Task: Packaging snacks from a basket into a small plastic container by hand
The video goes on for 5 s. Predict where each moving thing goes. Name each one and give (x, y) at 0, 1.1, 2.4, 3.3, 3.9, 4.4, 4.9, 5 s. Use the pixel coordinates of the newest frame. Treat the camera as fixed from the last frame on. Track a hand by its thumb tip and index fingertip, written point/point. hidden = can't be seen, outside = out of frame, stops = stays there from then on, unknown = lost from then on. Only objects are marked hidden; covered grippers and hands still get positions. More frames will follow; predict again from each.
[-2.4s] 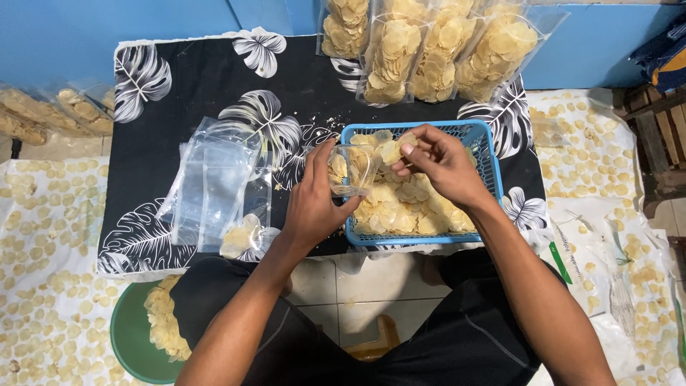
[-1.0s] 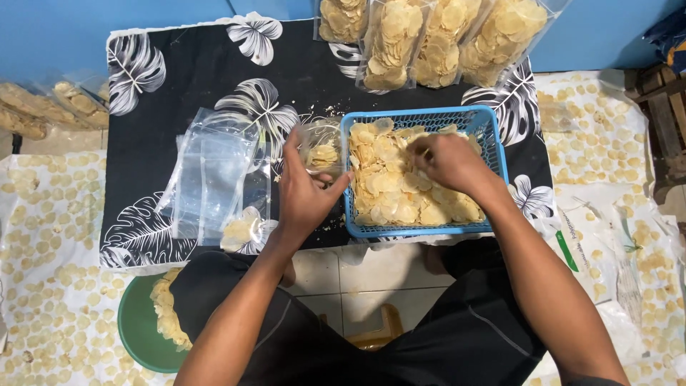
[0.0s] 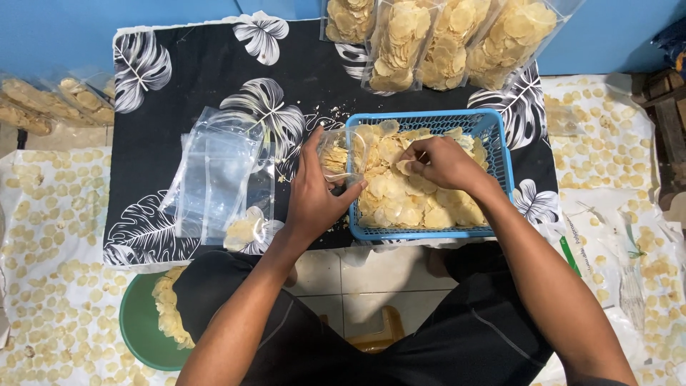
clear plastic pouch with chips: (340, 155) (331, 152) (347, 158) stops
right hand: (414, 166)/(412, 162) (397, 176)/(391, 168) (388, 135)/(384, 116) (421, 173)/(414, 167) (421, 153)/(419, 157) (389, 135)/(380, 125) (434, 179)/(434, 171) (427, 178)/(433, 174)

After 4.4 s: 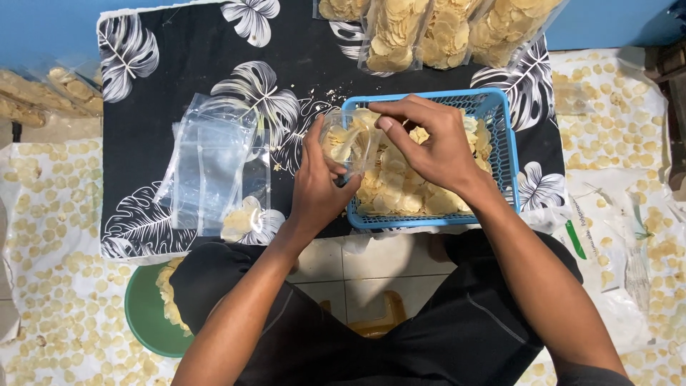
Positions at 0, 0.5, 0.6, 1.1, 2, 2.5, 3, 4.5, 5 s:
clear plastic pouch with chips: (349, 142) (346, 143) (345, 142) (347, 142) (346, 143) (346, 142) (347, 143) (299, 126) (315, 130)
left hand: (353, 176)/(322, 119) (351, 177)/(321, 120) (352, 176)/(322, 120) (354, 176)/(323, 120) (354, 175)/(321, 118) (355, 174)/(323, 117) (353, 174)/(322, 117) (317, 146)/(238, 108) (339, 162)/(271, 112)
right hand: (384, 119)/(374, 109) (433, 164)/(434, 155) (427, 163)/(433, 158) (427, 151)/(424, 148) (419, 111)/(412, 104) (402, 172)/(402, 157) (408, 137)/(404, 133) (436, 98)/(430, 88) (430, 141)/(426, 130)

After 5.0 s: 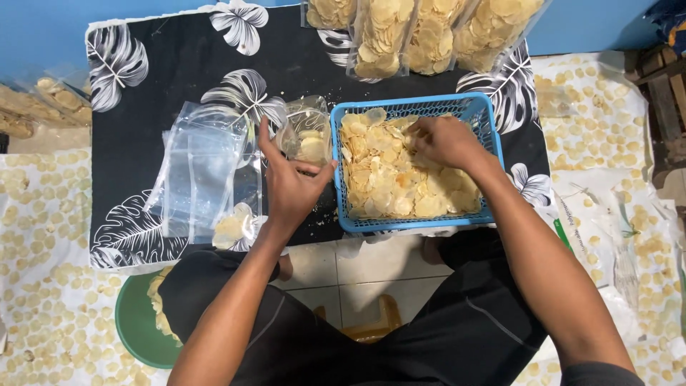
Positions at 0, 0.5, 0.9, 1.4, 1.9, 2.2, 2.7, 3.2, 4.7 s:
clear plastic pouch with chips: (304, 134) (312, 139) (316, 143) (318, 144) (318, 145) (324, 146) (330, 150) (313, 142) (318, 145)
small round chip: hidden hidden hidden hidden hidden (402, 132) (351, 135) hidden hidden
left hand: (329, 165)/(259, 117) (336, 170)/(291, 130) (340, 176)/(297, 133) (335, 176)/(299, 131) (336, 175)/(298, 131) (339, 178)/(302, 130) (342, 179)/(308, 127) (326, 160)/(282, 110) (318, 182)/(302, 123)
right hand: (419, 142)/(415, 132) (356, 154)/(363, 138) (380, 136)/(381, 120) (414, 154)/(408, 146) (407, 162)/(400, 158) (404, 134)/(398, 122) (355, 135)/(353, 115) (409, 101)/(401, 91) (391, 144)/(390, 144)

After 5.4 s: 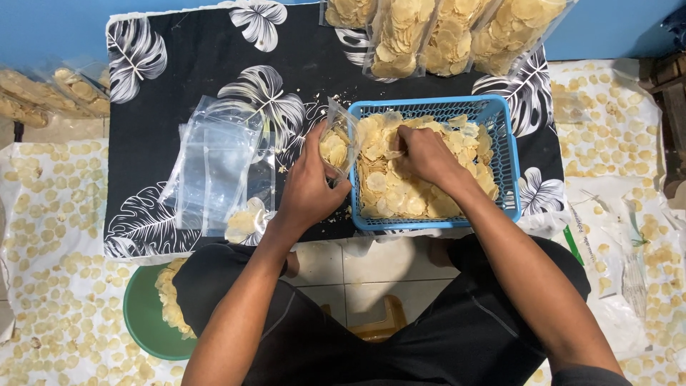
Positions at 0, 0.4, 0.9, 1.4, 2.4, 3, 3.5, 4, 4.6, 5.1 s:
clear plastic pouch with chips: (338, 143) (342, 145) (353, 148) (363, 155) (339, 146) (343, 149) (349, 150) stops
small bunch of chips: hidden (394, 113) (368, 134) hidden hidden hidden hidden hidden hidden hidden
left hand: (334, 181)/(324, 121) (338, 181)/(327, 118) (361, 188)/(337, 117) (367, 191)/(337, 111) (350, 170)/(318, 118) (350, 174)/(324, 118) (353, 173)/(330, 118) stops
right hand: (399, 160)/(402, 151) (398, 125)/(397, 104) (383, 137)/(379, 134) (374, 169)/(373, 135) (377, 190)/(368, 159) (408, 156)/(399, 143) (428, 151)/(423, 153) (436, 141)/(431, 137) (439, 166)/(439, 158) (424, 161)/(426, 156)

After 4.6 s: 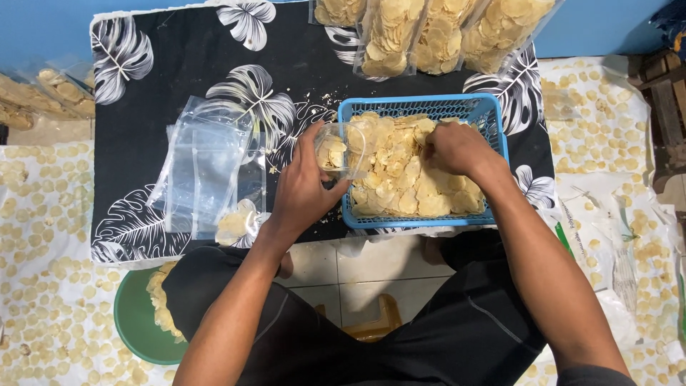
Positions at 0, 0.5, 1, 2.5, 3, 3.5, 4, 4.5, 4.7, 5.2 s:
clear plastic pouch with chips: (339, 151) (339, 150) (339, 151) (308, 137) (318, 143) (334, 149) (337, 151) stops
small round chip: hidden hidden hidden hidden hidden hidden hidden (418, 139) (408, 107) hidden
left hand: (343, 175)/(321, 121) (342, 176)/(321, 121) (342, 177)/(321, 121) (322, 162)/(262, 113) (347, 174)/(279, 120) (348, 182)/(314, 125) (347, 182)/(320, 125) stops
right hand: (431, 165)/(431, 157) (416, 160)/(418, 155) (435, 146)/(433, 146) (427, 126)/(421, 114) (375, 157)/(366, 148) (416, 148)/(421, 152) (429, 153)/(426, 146) (432, 143)/(431, 143) (420, 116)/(419, 108) (403, 115)/(386, 102)

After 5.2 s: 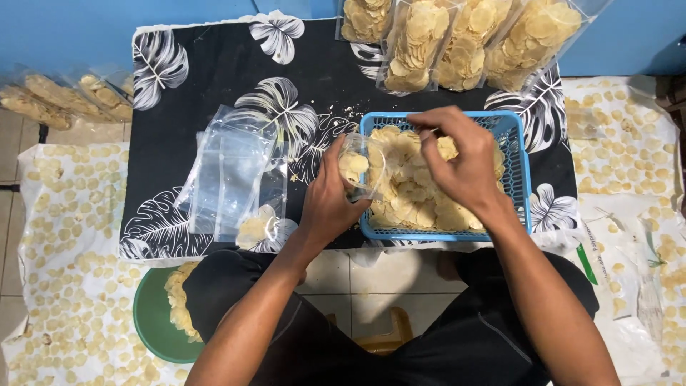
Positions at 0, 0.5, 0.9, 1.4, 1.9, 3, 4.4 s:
clear plastic pouch with chips: (359, 166) (356, 162) (357, 164) (344, 151) (345, 151) (367, 167) (352, 159)
left hand: (365, 194)/(343, 138) (369, 188)/(338, 132) (372, 191)/(342, 136) (366, 178)/(322, 130) (376, 183)/(319, 131) (369, 195)/(354, 135) (372, 192)/(332, 140)
right hand: (426, 130)/(409, 117) (427, 171)/(419, 153) (437, 162)/(425, 157) (436, 172)/(432, 168) (436, 174)/(429, 167) (412, 158)/(396, 146) (407, 151)/(406, 144)

